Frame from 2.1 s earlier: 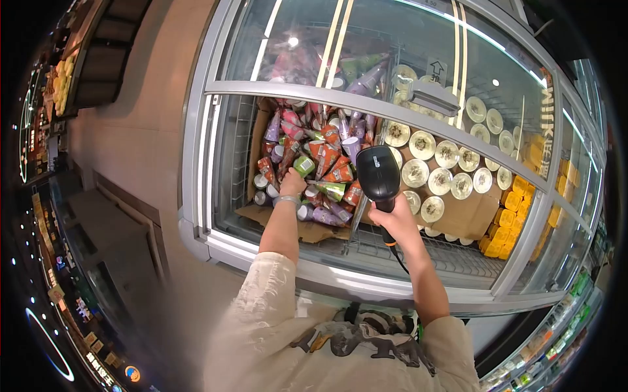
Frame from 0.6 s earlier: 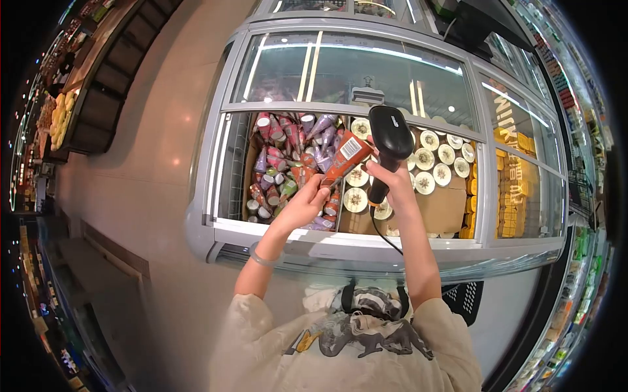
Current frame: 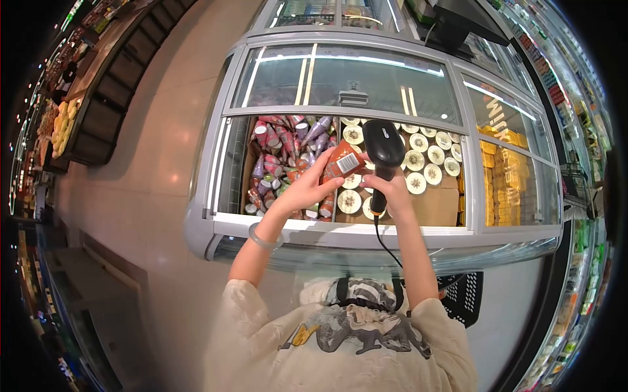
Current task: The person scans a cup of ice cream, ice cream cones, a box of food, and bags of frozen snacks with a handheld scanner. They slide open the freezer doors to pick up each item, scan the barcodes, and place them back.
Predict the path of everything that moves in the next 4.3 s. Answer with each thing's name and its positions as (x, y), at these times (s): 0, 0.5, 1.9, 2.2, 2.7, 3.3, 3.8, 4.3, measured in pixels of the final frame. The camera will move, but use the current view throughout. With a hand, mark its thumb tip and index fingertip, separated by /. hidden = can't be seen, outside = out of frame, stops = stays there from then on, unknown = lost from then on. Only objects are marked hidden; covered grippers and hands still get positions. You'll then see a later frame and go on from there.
black handheld barcode scanner: (384, 149) (345, 184) (314, 134) (366, 83) (368, 115) (363, 225) (396, 273) (454, 351)
red-wrapped ice cream cone: (344, 162) (320, 153) hidden hidden hidden hidden hidden hidden
sliding glass door of the ice cream freezer: (345, 80) (345, 80) (345, 80) (342, 78) (342, 98) (347, 165) (358, 153) (358, 153)
black shopping basket with green handle: (459, 298) (459, 298) (459, 298) (459, 298) (459, 298) (459, 298) (459, 298) (464, 318)
left hand: (342, 180)/(339, 150) (319, 168)/(314, 138) (282, 163)/(279, 160) (335, 107)/(341, 88) (354, 142)/(352, 120) (356, 234)/(351, 214) (351, 227)/(352, 213) (367, 236)/(367, 218)
right hand: (367, 177)/(366, 157) (344, 215)/(343, 205) (325, 148)/(323, 128) (363, 105)/(363, 92) (373, 141)/(370, 128) (367, 254)/(368, 223) (384, 299)/(390, 277) (440, 350)/(446, 348)

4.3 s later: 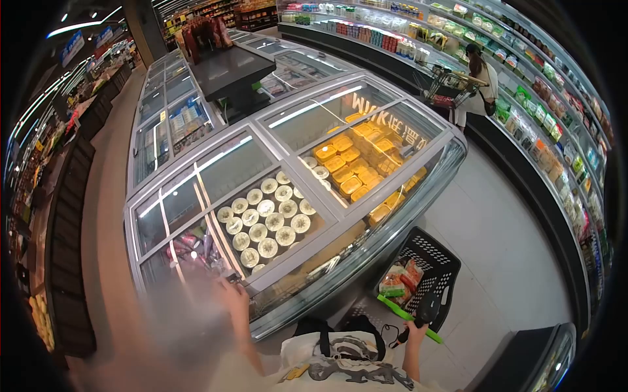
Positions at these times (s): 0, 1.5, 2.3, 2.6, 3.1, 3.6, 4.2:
black handheld barcode scanner: (427, 311) (406, 352) outside outside outside outside outside
black shopping basket with green handle: (418, 279) (409, 316) outside outside outside outside outside
left hand: (240, 287)/(229, 276) (380, 349)/(382, 346) outside outside outside outside outside
right hand: (410, 322)/(416, 315) (393, 361)/(397, 354) outside outside outside outside outside

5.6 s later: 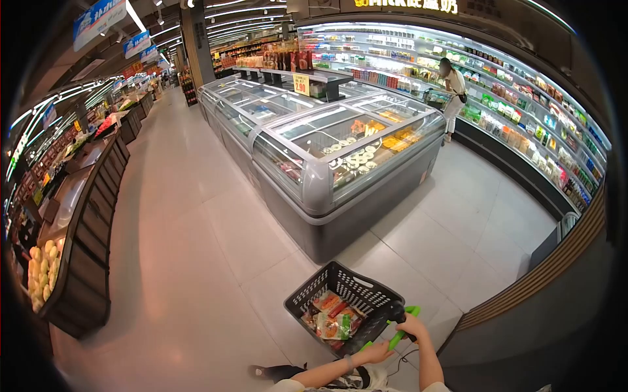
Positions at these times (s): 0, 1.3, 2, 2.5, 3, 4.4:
black handheld barcode scanner: (396, 315) (261, 249) (232, 208) (219, 176) (209, 155) (191, 123)
black shopping basket with green handle: (341, 309) (234, 249) (216, 204) (210, 174) (203, 156) (189, 123)
left hand: (393, 353)/(387, 345) (257, 275)/(254, 271) (231, 227)/(229, 227) (215, 189)/(211, 187) (211, 172)/(206, 163) (193, 133)/(189, 130)
right hand: (397, 329)/(399, 320) (259, 258)/(262, 254) (228, 213)/(230, 213) (216, 180)/(218, 181) (206, 158)/(207, 160) (189, 124)/(190, 125)

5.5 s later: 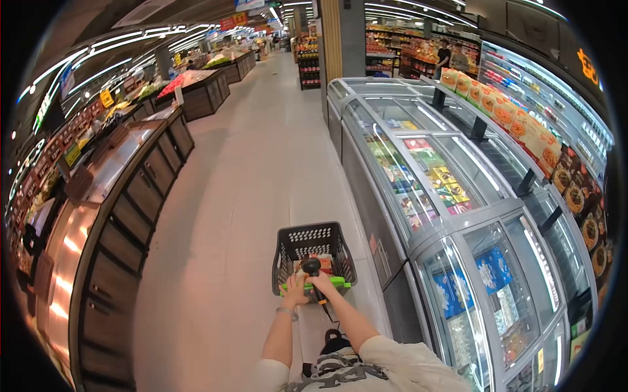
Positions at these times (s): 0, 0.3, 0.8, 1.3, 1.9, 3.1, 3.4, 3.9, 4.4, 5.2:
black handheld barcode scanner: (312, 269) (305, 223) (299, 167) (298, 143) (298, 124) (301, 96) (302, 94) (303, 91) (302, 88) (343, 90)
black shopping basket with green handle: (312, 258) (310, 212) (298, 162) (296, 139) (302, 121) (302, 95) (304, 92) (305, 88) (304, 86) (310, 85)
left hand: (310, 300)/(302, 275) (305, 252)/(298, 232) (297, 193)/(294, 180) (294, 164)/(294, 152) (296, 137)/(295, 130) (298, 109)/(298, 104) (300, 103)/(298, 104) (300, 97)/(299, 98) (300, 94)/(299, 95) (312, 91)/(310, 91)
right hand: (306, 278)/(308, 275) (301, 233)/(302, 230) (294, 173)/(297, 173) (294, 146)/(296, 147) (296, 127)/(297, 127) (299, 98)/(301, 99) (300, 96)/(301, 97) (302, 93)/(302, 94) (302, 89)/(302, 90) (337, 90)/(342, 91)

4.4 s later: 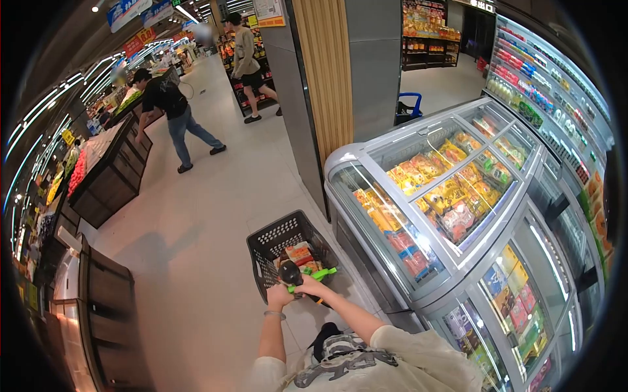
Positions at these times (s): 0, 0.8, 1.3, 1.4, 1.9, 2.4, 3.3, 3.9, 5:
black handheld barcode scanner: (290, 274) (436, 277) (474, 240) (480, 243) (494, 265) (490, 246) (491, 226) (488, 218) (467, 199)
black shopping basket with green handle: (289, 255) (301, 234) (310, 221) (319, 213) stops
sliding glass door of the snack freezer: (424, 157) (424, 157) (424, 157) (424, 157) (424, 157) (436, 155) (463, 180) (475, 196) (473, 199)
left hand: (292, 294)/(286, 291) (321, 266)/(313, 263) (322, 252)/(318, 247) (343, 223)/(338, 220) (406, 139)/(406, 141) (423, 138)/(418, 131) (447, 163)/(447, 158) (462, 179)/(463, 170) (401, 204)/(392, 207)
right hand: (294, 290)/(294, 282) (420, 284)/(428, 276) (458, 243)/(464, 241) (464, 246)/(469, 243) (478, 260)/(484, 263) (474, 242)/(481, 248) (476, 223)/(485, 227) (472, 216)/(478, 218) (452, 198)/(458, 199)

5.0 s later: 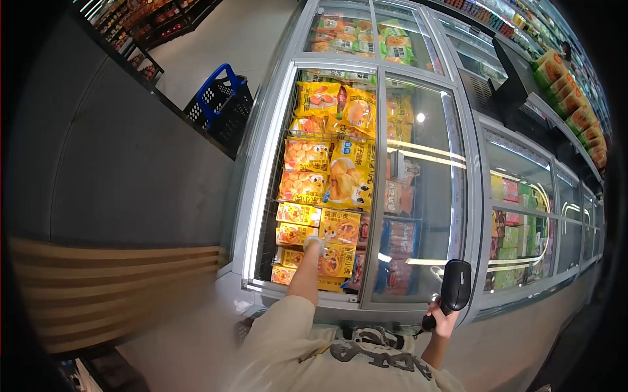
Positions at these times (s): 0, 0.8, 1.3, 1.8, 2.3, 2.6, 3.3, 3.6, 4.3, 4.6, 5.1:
black handheld barcode scanner: (454, 288) (455, 286) (452, 288) (441, 283) (461, 305) (467, 313) (479, 344) (474, 346) (484, 320) (489, 324) (468, 321)
yellow box of frozen food: (335, 261) (335, 261) (335, 261) (340, 264) (340, 258) (364, 279) outside (362, 367) (414, 391) (414, 338) (436, 324)
left hand: (327, 239)/(319, 246) (331, 237)/(316, 247) (334, 243)/(310, 248) (337, 259)/(314, 246) (346, 252)/(319, 237) (351, 280)/(318, 260) (357, 383)/(302, 352) (305, 346)/(303, 312) (407, 365)/(413, 357) (419, 329)/(440, 308) (422, 325)/(439, 294)
right hand: (432, 305)/(440, 295) (434, 303)/(445, 287) (431, 305)/(438, 296) (419, 303)/(430, 286) (440, 324)/(448, 315) (444, 332)/(453, 319) (452, 367)/(465, 340) (447, 369)/(459, 341) (452, 344)/(472, 307) (463, 342)/(474, 318) (445, 340)/(461, 312)

